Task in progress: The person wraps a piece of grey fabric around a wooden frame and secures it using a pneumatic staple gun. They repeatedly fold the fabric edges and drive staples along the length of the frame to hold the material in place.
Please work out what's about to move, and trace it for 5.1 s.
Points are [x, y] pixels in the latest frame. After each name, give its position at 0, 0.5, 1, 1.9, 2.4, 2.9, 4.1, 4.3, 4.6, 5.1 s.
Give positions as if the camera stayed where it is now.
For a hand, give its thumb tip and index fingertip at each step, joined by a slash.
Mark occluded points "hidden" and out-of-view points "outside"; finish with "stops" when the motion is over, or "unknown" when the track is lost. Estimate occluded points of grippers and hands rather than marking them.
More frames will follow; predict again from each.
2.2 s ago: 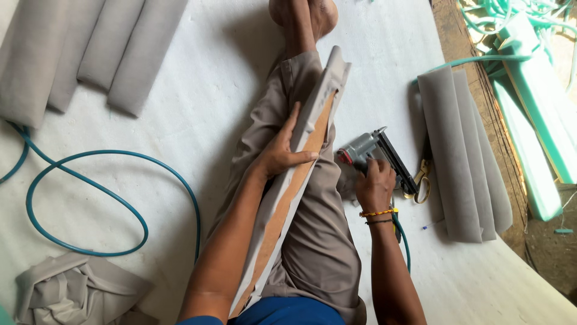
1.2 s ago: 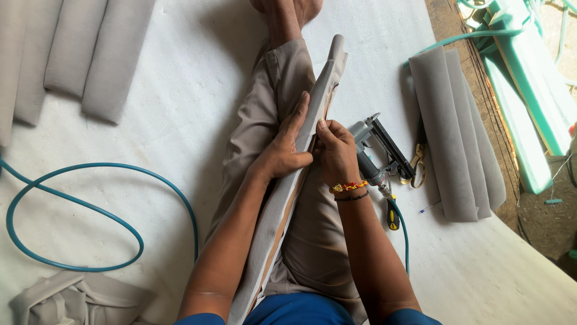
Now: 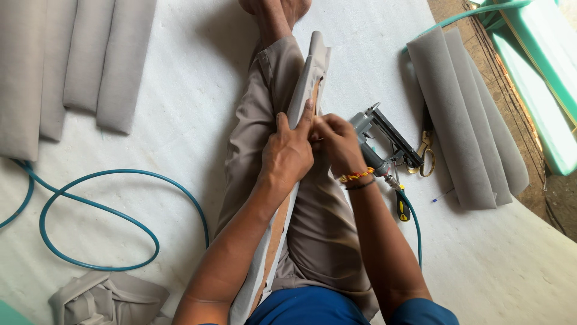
pneumatic staple gun: [375, 137] [385, 137] [370, 109] [357, 113] [373, 120] [358, 138] stops
left hand: [304, 140]/[309, 100] [314, 142]/[312, 100] [315, 139]/[310, 105] [316, 136]/[308, 116] [318, 139]/[315, 96] [293, 157]/[274, 105] [302, 148]/[285, 100] [306, 146]/[290, 107] [304, 151]/[296, 112] [304, 148]/[302, 111]
right hand: [324, 121]/[320, 127] [367, 149]/[382, 136] [367, 137]/[368, 127] [365, 141]/[368, 134] [367, 145]/[378, 128] [330, 125]/[336, 112] [299, 47]/[291, 55] [297, 49]/[290, 53] [339, 90]/[350, 78] [345, 157]/[363, 152]

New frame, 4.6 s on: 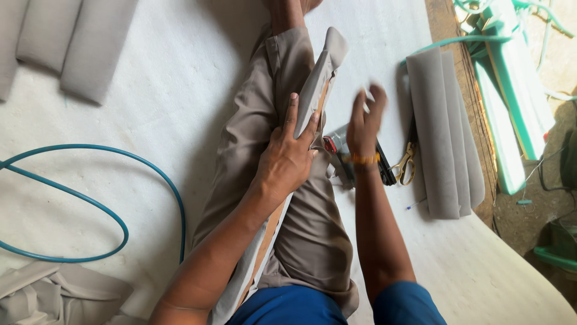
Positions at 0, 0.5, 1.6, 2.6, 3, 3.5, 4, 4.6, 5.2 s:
wooden frame wrapped in grey fabric: [283, 181] [287, 185] [287, 180] [287, 182] [302, 179] [313, 176] [314, 173] [317, 189] [327, 201]
pneumatic staple gun: [362, 152] [365, 146] [367, 121] [364, 164] [362, 167] [369, 172] stops
left hand: [317, 152]/[315, 111] [317, 149]/[322, 111] [316, 144]/[322, 109] [326, 155]/[339, 115] [329, 165]/[319, 105] [325, 163]/[332, 115] [328, 163]/[330, 114] [366, 181]/[371, 128] [369, 144]/[358, 107]
right hand: [357, 94]/[369, 83] [349, 163]/[367, 160] [372, 154]/[374, 142] [354, 182]/[367, 169] [344, 185]/[354, 175] [386, 131]/[386, 100] [382, 131]/[383, 107] [394, 66]/[371, 79] [426, 87]/[397, 100]

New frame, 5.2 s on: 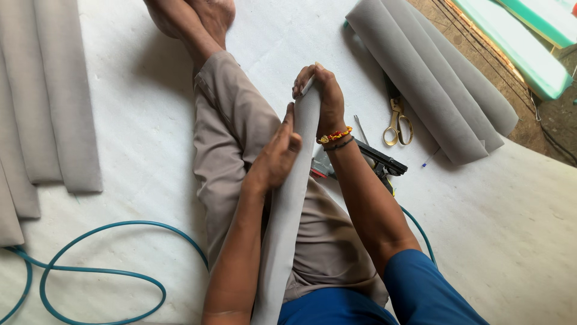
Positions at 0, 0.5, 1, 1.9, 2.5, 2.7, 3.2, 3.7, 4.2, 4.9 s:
wooden frame wrapped in grey fabric: [287, 203] [280, 198] [266, 193] [256, 194] [258, 189] [260, 186] [259, 189] [263, 188] [262, 194] [262, 193]
pneumatic staple gun: [352, 162] [352, 162] [352, 162] [352, 162] [352, 162] [352, 162] [352, 162] [353, 163] [314, 147] [292, 144]
left hand: [296, 137]/[289, 107] [260, 120]/[260, 99] [261, 132]/[280, 114] [270, 193]/[236, 144] [239, 169]/[237, 143] [247, 170]/[238, 142] [260, 176]/[251, 138] [263, 179]/[259, 141] [263, 180]/[264, 147] [264, 179]/[265, 149]
right hand: [318, 66]/[305, 88] [307, 62]/[289, 89] [278, 49]/[260, 75] [239, 70]/[246, 87] [236, 78]/[249, 95] [235, 78]/[248, 95] [260, 89]/[264, 85] [337, 189]/[357, 174] [334, 173]/[329, 155] [323, 164]/[318, 147]

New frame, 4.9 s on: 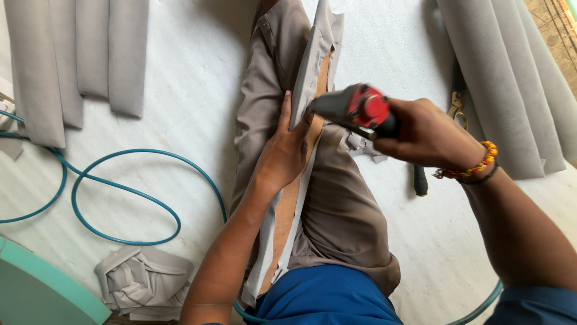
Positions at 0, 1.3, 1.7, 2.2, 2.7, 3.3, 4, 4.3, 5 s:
wooden frame wrapped in grey fabric: [298, 152] [307, 145] [311, 151] [309, 145] [306, 144] [308, 146] [308, 143] stops
pneumatic staple gun: [353, 112] [406, 130] [405, 132] [405, 132] [405, 132] [399, 134] [362, 140] [366, 128] [370, 122]
left hand: [302, 136]/[314, 104] [311, 164]/[295, 107] [315, 175]/[295, 110] [310, 167]/[297, 112] [317, 153]/[306, 111] [316, 155]/[314, 115] [313, 147]/[317, 124] [313, 148]/[317, 120] [311, 143]/[294, 97]
right hand: [381, 144]/[379, 122] [392, 155]/[402, 139] [342, 71]/[372, 29] [317, 32]/outside [339, 67]/[358, 36] [386, 156]/[400, 143] [373, 169]/[379, 162] [380, 159]/[384, 153] [380, 154]/[385, 148]

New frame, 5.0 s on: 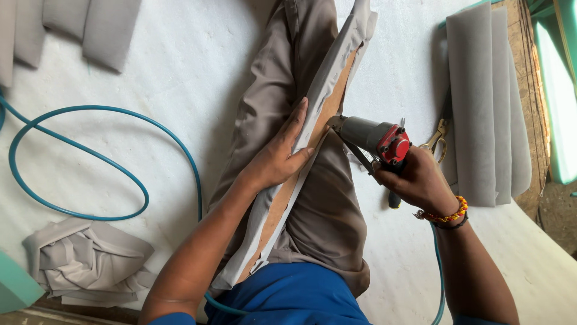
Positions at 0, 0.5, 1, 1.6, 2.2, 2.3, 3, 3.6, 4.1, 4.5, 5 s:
wooden frame wrapped in grey fabric: [305, 146] [304, 145] [304, 144] [313, 149] [317, 142] [313, 143] [315, 148] [320, 138] [325, 124] [328, 119] [324, 119]
pneumatic staple gun: [371, 141] [369, 128] [359, 132] [393, 169] [418, 154] stops
left hand: [311, 149]/[303, 99] [310, 145]/[316, 109] [310, 146]/[322, 118] [317, 178]/[303, 115] [322, 174]/[309, 107] [320, 173]/[308, 105] [318, 174]/[313, 116] [310, 160]/[310, 119] [303, 149]/[308, 116] [311, 156]/[310, 118] [310, 160]/[322, 122]
right hand: [377, 173]/[382, 168] [379, 165]/[385, 155] [374, 165]/[381, 151] [379, 191]/[391, 179] [368, 146]/[374, 134] [375, 128]/[376, 113] [385, 67]/[375, 36] [354, 59]/[389, 34] [344, 49]/[381, 23] [335, 46]/[372, 15] [321, 48]/[358, 15]

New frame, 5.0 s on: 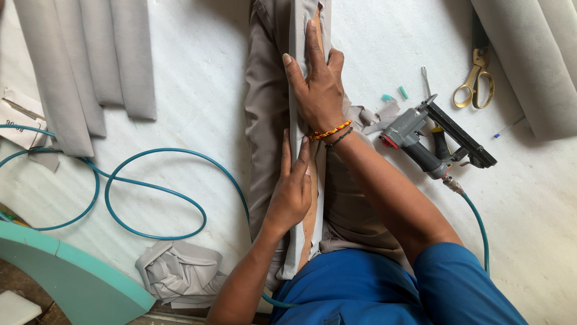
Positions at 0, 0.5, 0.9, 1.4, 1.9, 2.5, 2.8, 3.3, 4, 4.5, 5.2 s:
wooden frame wrapped in grey fabric: [307, 131] [312, 136] [311, 136] [308, 138] [306, 142] [306, 138] [307, 130] [303, 142] [305, 144] [306, 142] [301, 150]
pneumatic staple gun: [424, 132] [424, 132] [424, 144] [344, 173] [346, 185] [396, 157] [409, 176] [341, 176] [354, 159] [335, 163] [392, 156]
left hand: [304, 173]/[305, 135] [304, 174]/[309, 138] [305, 173]/[310, 139] [308, 172]/[289, 138] [307, 174]/[287, 137] [308, 175]/[280, 138] [306, 168]/[275, 128] [309, 178]/[283, 133] [304, 176]/[296, 136] [305, 176]/[307, 148] [315, 190]/[286, 143]
right hand: [288, 62]/[315, 20] [403, 143]/[423, 139] [422, 165]/[436, 149] [371, 197]/[365, 169] [368, 209]/[366, 189] [403, 187]/[414, 164] [412, 198]/[422, 173] [362, 196]/[359, 170] [373, 185]/[373, 167] [363, 185]/[361, 165] [390, 173]/[398, 163]

